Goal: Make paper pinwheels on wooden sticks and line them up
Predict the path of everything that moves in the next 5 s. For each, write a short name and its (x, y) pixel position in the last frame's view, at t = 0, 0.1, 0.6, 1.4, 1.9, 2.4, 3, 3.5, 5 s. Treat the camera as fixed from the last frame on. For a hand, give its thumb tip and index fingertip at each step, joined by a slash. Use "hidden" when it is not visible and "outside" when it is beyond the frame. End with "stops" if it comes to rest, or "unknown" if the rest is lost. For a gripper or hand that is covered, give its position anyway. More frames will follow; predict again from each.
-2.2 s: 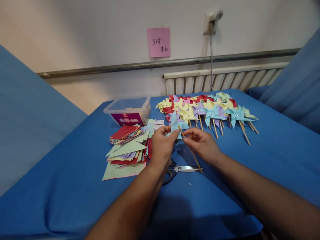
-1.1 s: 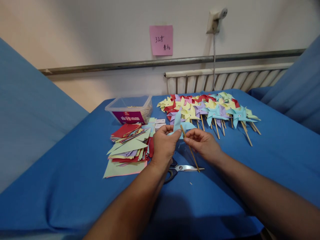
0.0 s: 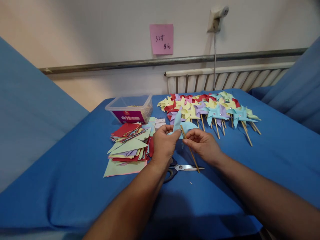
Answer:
right hand: (182, 141)/(188, 141) (182, 141)/(188, 141) (184, 138)/(187, 139) (187, 137)/(182, 130) (186, 139)/(181, 130) (186, 140)/(182, 130) (188, 140)/(183, 131) (188, 139)/(183, 133) (188, 138)/(183, 130)

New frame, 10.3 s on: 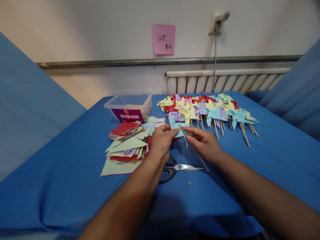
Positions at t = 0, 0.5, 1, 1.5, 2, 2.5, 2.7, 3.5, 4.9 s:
right hand: (186, 138)/(181, 129) (187, 138)/(181, 128) (187, 138)/(182, 129) (188, 139)/(182, 130) (189, 139)/(181, 131) (189, 139)/(182, 130) (189, 139)/(181, 130) (190, 139)/(182, 131) (188, 139)/(185, 138)

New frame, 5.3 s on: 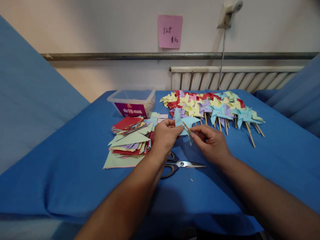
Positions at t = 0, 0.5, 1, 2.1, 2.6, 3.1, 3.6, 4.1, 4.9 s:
thin wooden stick: (195, 141) (195, 139) (198, 140) (198, 134) (204, 134) (201, 133) (200, 134) stops
left hand: (186, 127)/(180, 125) (186, 126)/(180, 125) (186, 126)/(179, 125) (186, 126)/(181, 126) (188, 129)/(184, 128) (190, 125)/(185, 127) (190, 125)/(184, 128) (192, 127)/(186, 129) (190, 128)/(182, 129)
right hand: (192, 135)/(189, 134) (192, 135)/(188, 133) (194, 130)/(195, 133) (202, 121)/(199, 119) (198, 129)/(195, 127) (192, 130)/(187, 126) stops

